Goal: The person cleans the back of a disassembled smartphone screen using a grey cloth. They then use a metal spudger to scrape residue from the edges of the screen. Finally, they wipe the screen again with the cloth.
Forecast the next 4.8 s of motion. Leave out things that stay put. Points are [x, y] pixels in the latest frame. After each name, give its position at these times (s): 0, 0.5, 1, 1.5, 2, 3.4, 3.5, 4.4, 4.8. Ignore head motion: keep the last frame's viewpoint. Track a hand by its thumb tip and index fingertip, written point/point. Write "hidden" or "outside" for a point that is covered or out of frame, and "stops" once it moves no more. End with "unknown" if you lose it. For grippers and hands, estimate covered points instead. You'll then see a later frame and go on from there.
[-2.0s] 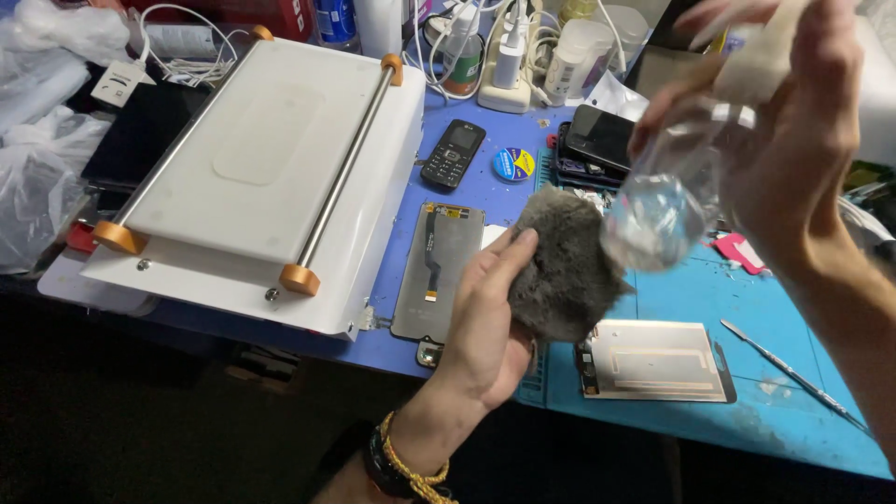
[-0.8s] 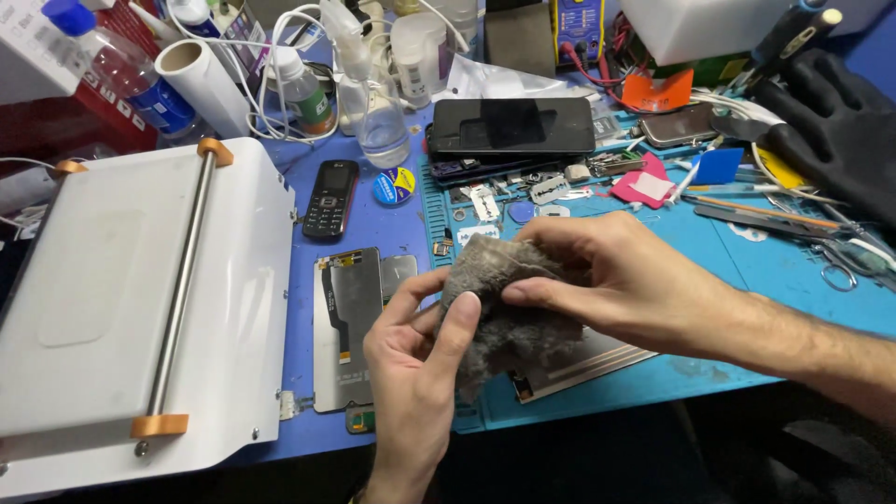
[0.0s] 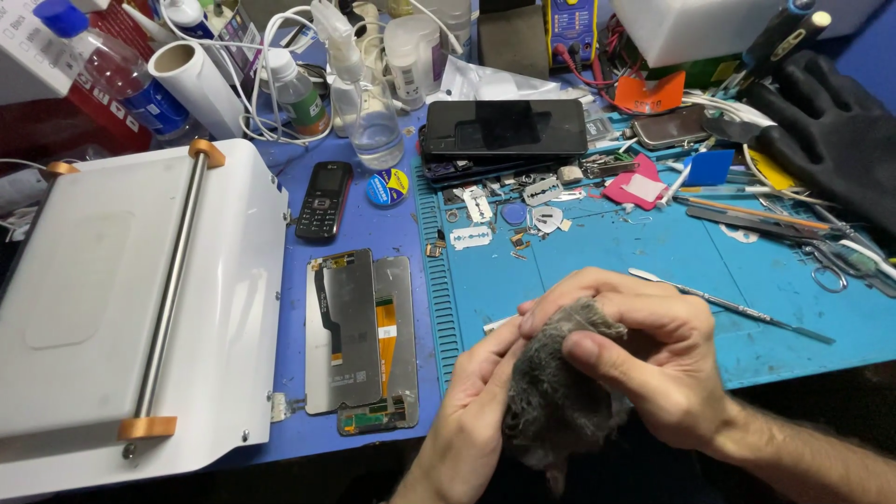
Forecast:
grey cloth: [560, 389] [597, 374] [736, 314] [719, 319] [594, 328] [711, 275] [644, 317] [589, 372] [605, 366]
phone screen with copper-traced back: [504, 328] [504, 328] [504, 328] [550, 330] [540, 341] [604, 240] [545, 261] [428, 331] [429, 333]
left hand: [532, 333]/[588, 319] [576, 376]/[562, 391] [595, 378]/[547, 307] [595, 404]/[506, 320] [575, 397]/[535, 298] [564, 353]/[506, 254] [550, 340]/[506, 269] [491, 321]/[464, 276] [495, 322]/[467, 278]
right hand: [575, 340]/[546, 344] [602, 382]/[559, 362] [705, 316]/[703, 309] [688, 320]/[685, 309] [617, 341]/[606, 335] [669, 269]/[681, 259] [600, 309]/[614, 301] [566, 361]/[575, 369] [591, 348]/[581, 331]

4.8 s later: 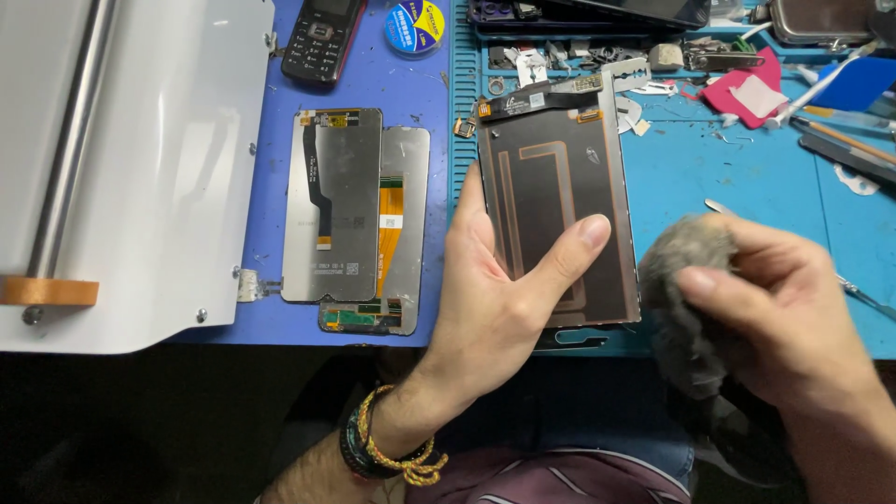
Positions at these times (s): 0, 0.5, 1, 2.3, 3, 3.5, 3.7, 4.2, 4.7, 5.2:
grey cloth: [689, 301] [676, 313] [694, 243] [718, 201] [719, 278] [731, 291] [701, 271] [680, 304] [669, 297] [689, 292]
phone screen with copper-traced back: [557, 210] [561, 215] [582, 235] [598, 249] [597, 242] [579, 225] [568, 197] [580, 213] [568, 208] [592, 209]
left hand: [601, 220]/[564, 155] [605, 229]/[570, 156] [625, 252]/[605, 196] [653, 265]/[629, 209] [651, 265]/[622, 211] [643, 250]/[617, 180] [624, 218]/[600, 159] [632, 237]/[606, 177] [623, 234]/[600, 178] [656, 240]/[633, 180]
right hand: [679, 277]/[666, 255] [641, 290]/[641, 300] [665, 238]/[670, 243] [682, 180]/[682, 204] [679, 272]/[685, 294] [720, 239]/[687, 225] [695, 266]/[673, 268] [645, 275]/[658, 291] [638, 265]/[650, 277] [658, 287]/[667, 296]

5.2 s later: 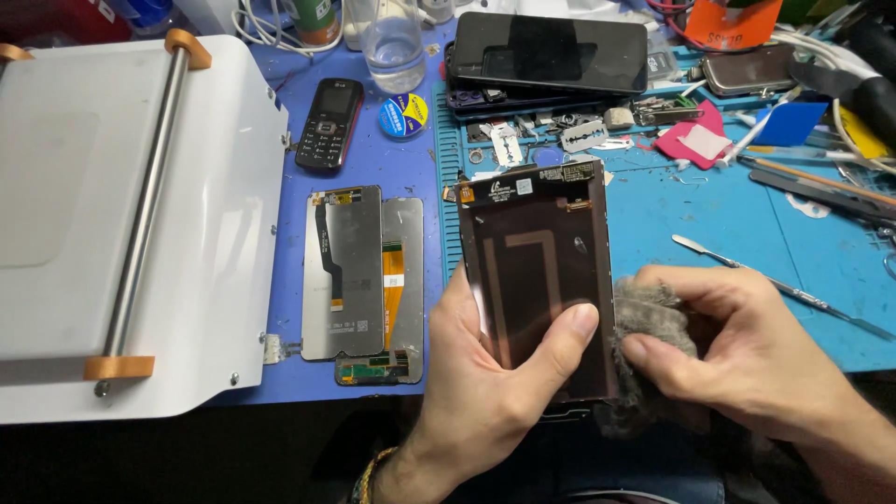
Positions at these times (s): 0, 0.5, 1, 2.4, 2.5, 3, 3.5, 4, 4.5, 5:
grey cloth: [651, 343] [660, 241] [660, 250] [637, 270] [666, 243] [662, 233] [657, 241] [649, 263] stops
phone screen with copper-traced back: [539, 287] [570, 320] [572, 319] [545, 298] [572, 312] [573, 318] [567, 319] [559, 310] stops
left hand: [589, 308]/[568, 261] [613, 327]/[596, 280] [615, 329]/[601, 276] [583, 309]/[564, 261] [612, 326]/[596, 270] [613, 327]/[597, 277] [609, 327]/[593, 273] [604, 320]/[587, 266] stops
right hand: [623, 341]/[635, 348] [635, 237]/[633, 245] [634, 245]/[636, 248] [614, 268]/[623, 286] [639, 229]/[637, 226] [636, 217]/[635, 219] [634, 228]/[638, 243] [627, 251]/[633, 267] [628, 243]/[632, 258] [624, 237]/[628, 245]

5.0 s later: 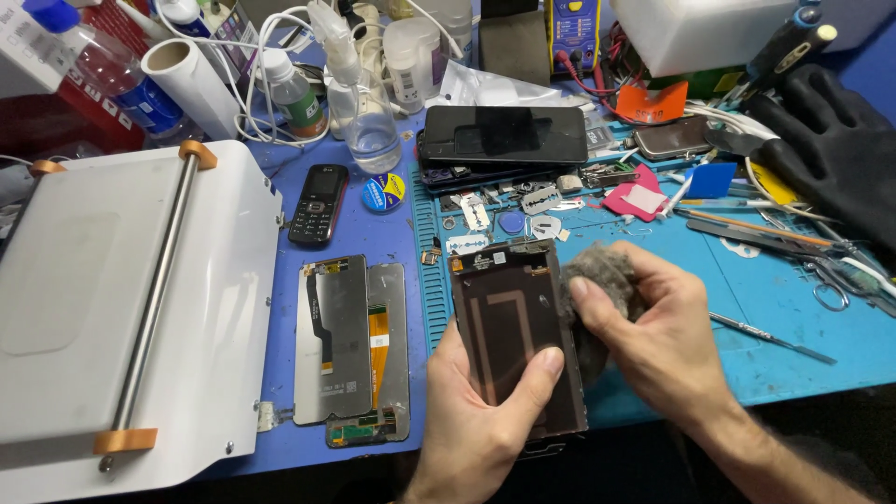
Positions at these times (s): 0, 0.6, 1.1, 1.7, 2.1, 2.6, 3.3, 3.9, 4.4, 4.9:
grey cloth: [599, 294] [595, 344] [596, 298] [571, 320] [590, 279] [550, 339] [578, 331] [575, 342] [559, 339] [573, 269]
phone screen with copper-traced back: [517, 344] [481, 324] [513, 336] [486, 326] [516, 329] [446, 303] [434, 311] [438, 314] [447, 316] [505, 345]
left hand: [559, 352]/[538, 305] [518, 330]/[501, 296] [552, 347]/[530, 311] [529, 334]/[510, 305] [548, 335]/[529, 297] [478, 305]/[456, 281] [455, 311]/[446, 275] [462, 315]/[450, 272] [473, 315]/[461, 275] [534, 342]/[521, 297]
right hand: [574, 278]/[578, 284] [577, 346]/[575, 351] [571, 299]/[575, 309] [550, 306]/[554, 316] [563, 270]/[565, 276] [526, 334]/[526, 331] [571, 325]/[572, 330] [562, 335]/[576, 345] [537, 345]/[556, 357] [549, 265]/[556, 275]

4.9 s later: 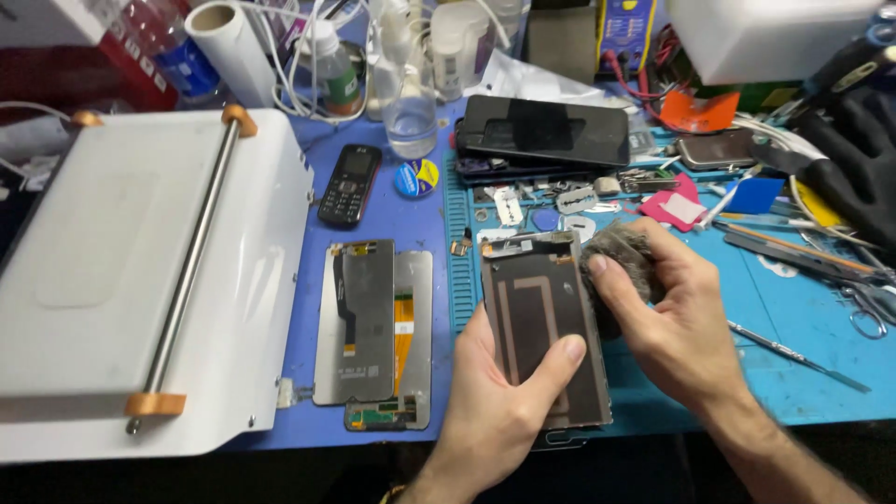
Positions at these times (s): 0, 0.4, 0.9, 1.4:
grey cloth: [619, 263] [623, 279] [615, 348] [729, 266]
right hand: [594, 257]/[599, 268] [596, 269]/[607, 287] [623, 370]/[613, 354] [749, 239]/[770, 222]

